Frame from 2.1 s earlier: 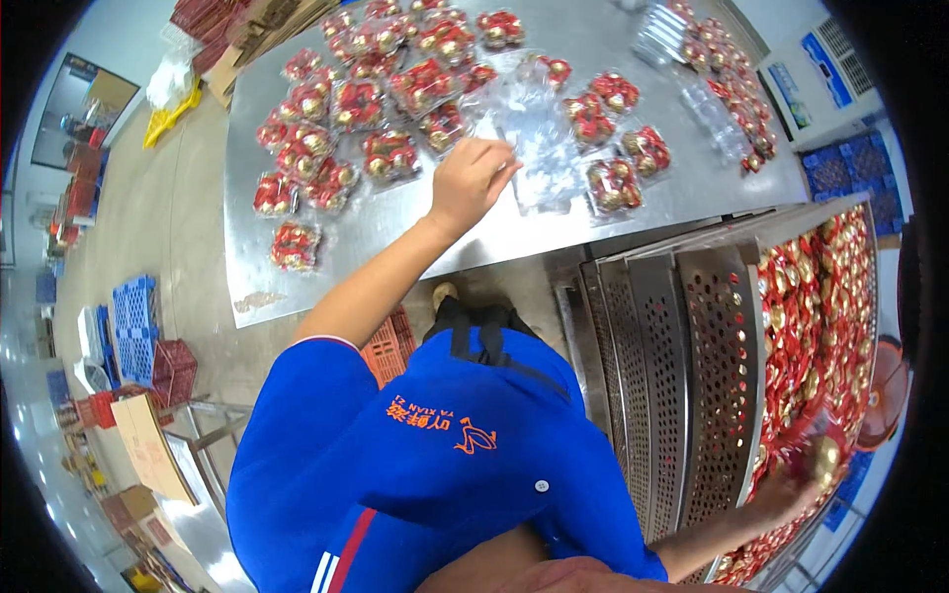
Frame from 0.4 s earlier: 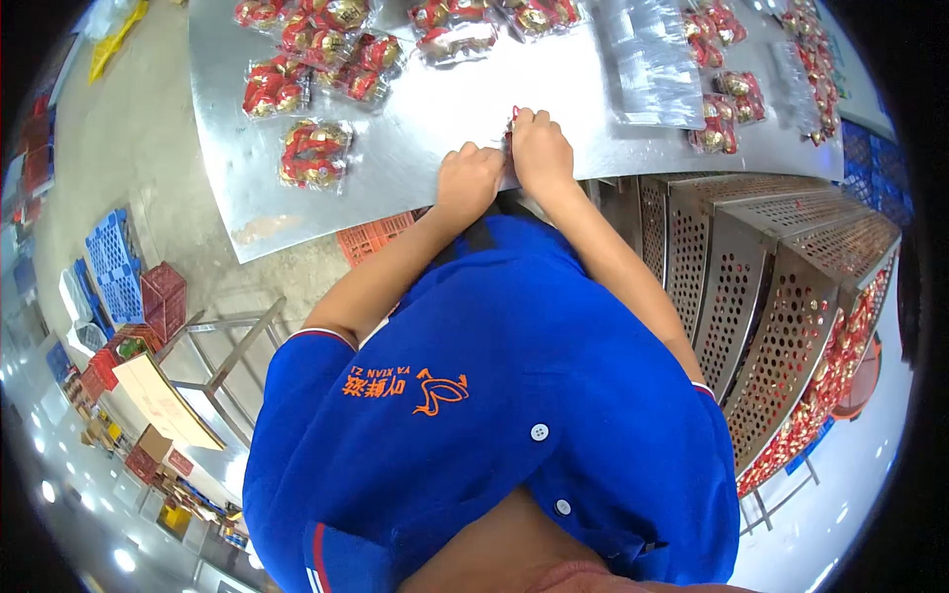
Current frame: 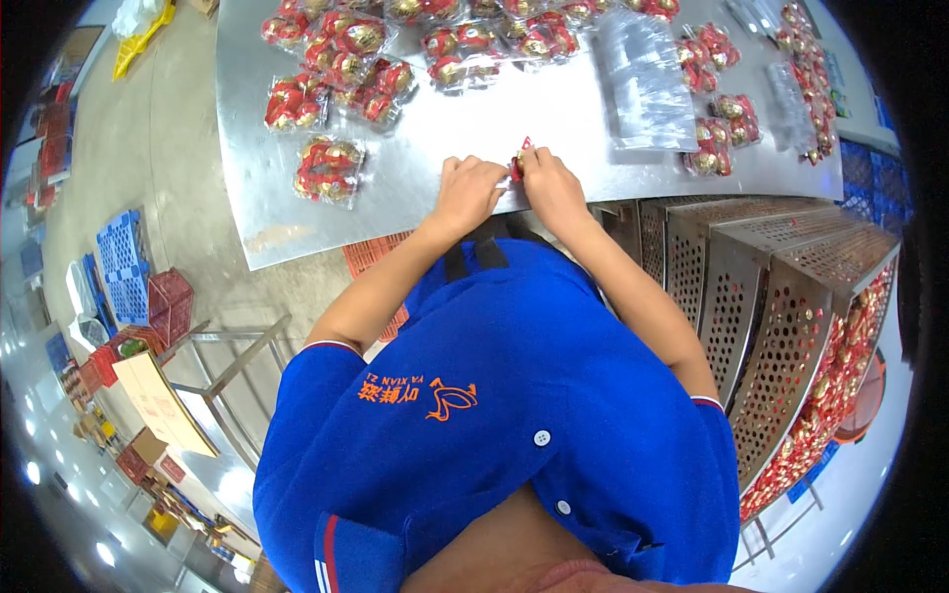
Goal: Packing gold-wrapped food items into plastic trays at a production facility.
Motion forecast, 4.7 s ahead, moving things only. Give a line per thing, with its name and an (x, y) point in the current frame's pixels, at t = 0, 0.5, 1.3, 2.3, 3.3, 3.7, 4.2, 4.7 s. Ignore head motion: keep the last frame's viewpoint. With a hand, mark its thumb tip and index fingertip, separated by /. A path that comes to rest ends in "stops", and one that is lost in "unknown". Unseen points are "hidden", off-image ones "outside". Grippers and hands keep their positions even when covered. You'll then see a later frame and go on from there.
clear plastic clamshell tray: (506, 179) (532, 178) (503, 134) (501, 140) (525, 159) (524, 168) (492, 141) (505, 140)
red and gold food packet: (519, 165) (531, 156) (497, 144) (512, 154) (515, 152) (510, 159) (513, 154) (516, 149)
red and gold food packet: hidden hidden (871, 319) (715, 257) (525, 130) (520, 140) (521, 138) (502, 127)
left hand: (501, 189)/(506, 169) (526, 171)/(527, 145) (500, 145)/(494, 124) (521, 156)/(509, 144) (528, 155)/(513, 126) (524, 167)/(509, 123) (517, 141)/(513, 122) (524, 145)/(515, 127)
right hand: (529, 177)/(529, 157) (538, 167)/(535, 142) (867, 315)/(872, 319) (748, 283)/(745, 231) (543, 149)/(540, 125) (535, 135)/(537, 133) (544, 167)/(541, 142) (851, 277)/(863, 294)

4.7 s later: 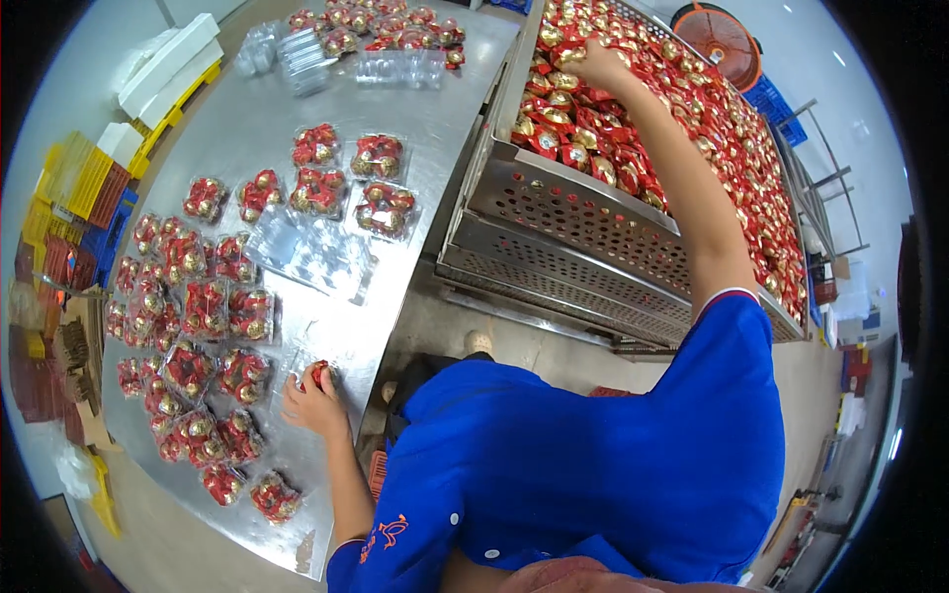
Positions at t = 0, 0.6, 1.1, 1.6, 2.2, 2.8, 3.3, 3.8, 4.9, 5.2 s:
clear plastic clamshell tray: (316, 382) (325, 389) (338, 380) (339, 383) (338, 382) (331, 376) (333, 378) (344, 366) stops
red and gold food packet: (326, 378) (331, 378) (337, 377) (337, 382) (335, 380) hidden hidden hidden (330, 356) (333, 359)
red and gold food packet: (305, 380) (301, 401) (306, 397) (309, 398) (303, 395) (289, 391) (290, 399) (291, 384) (304, 388) (305, 390)
red and gold food packet: (568, 53) outside (314, 332) (315, 362) (322, 363) (315, 362) (315, 368) (320, 356) stops
left hand: (325, 371)/(311, 368) (339, 374)/(327, 378) (346, 375)/(331, 377) (351, 377)/(320, 377) (348, 376)/(309, 366) (327, 360)/(307, 362) (325, 367)/(305, 367) (335, 360)/(316, 357) (344, 361)/(330, 358) (344, 362)/(331, 359)
right hand: (559, 62)/(585, 44) outside (327, 331)/(315, 311) (329, 363)/(315, 360) (318, 357)/(321, 348) (343, 241)/(322, 221) (540, 57)/(548, 29) unknown

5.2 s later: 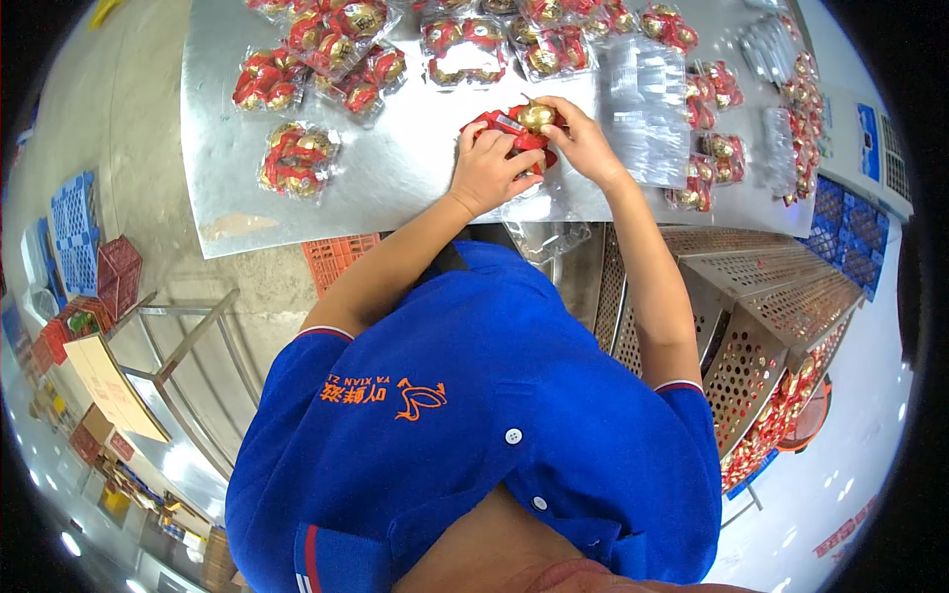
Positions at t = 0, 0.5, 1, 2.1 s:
red and gold food packet: (535, 165) (517, 168) (516, 162) (514, 161)
red and gold food packet: (474, 136) (472, 130) hidden (490, 118)
red and gold food packet: (531, 119) (510, 122) (516, 122) (521, 124)
left hand: (536, 178)/(537, 163) (535, 177)/(527, 143) (535, 172)/(503, 104) (529, 172)/(527, 124)
right hand: (544, 128)/(538, 100) (524, 129)/(510, 107) (527, 128)/(523, 117) (556, 194)/(575, 185)

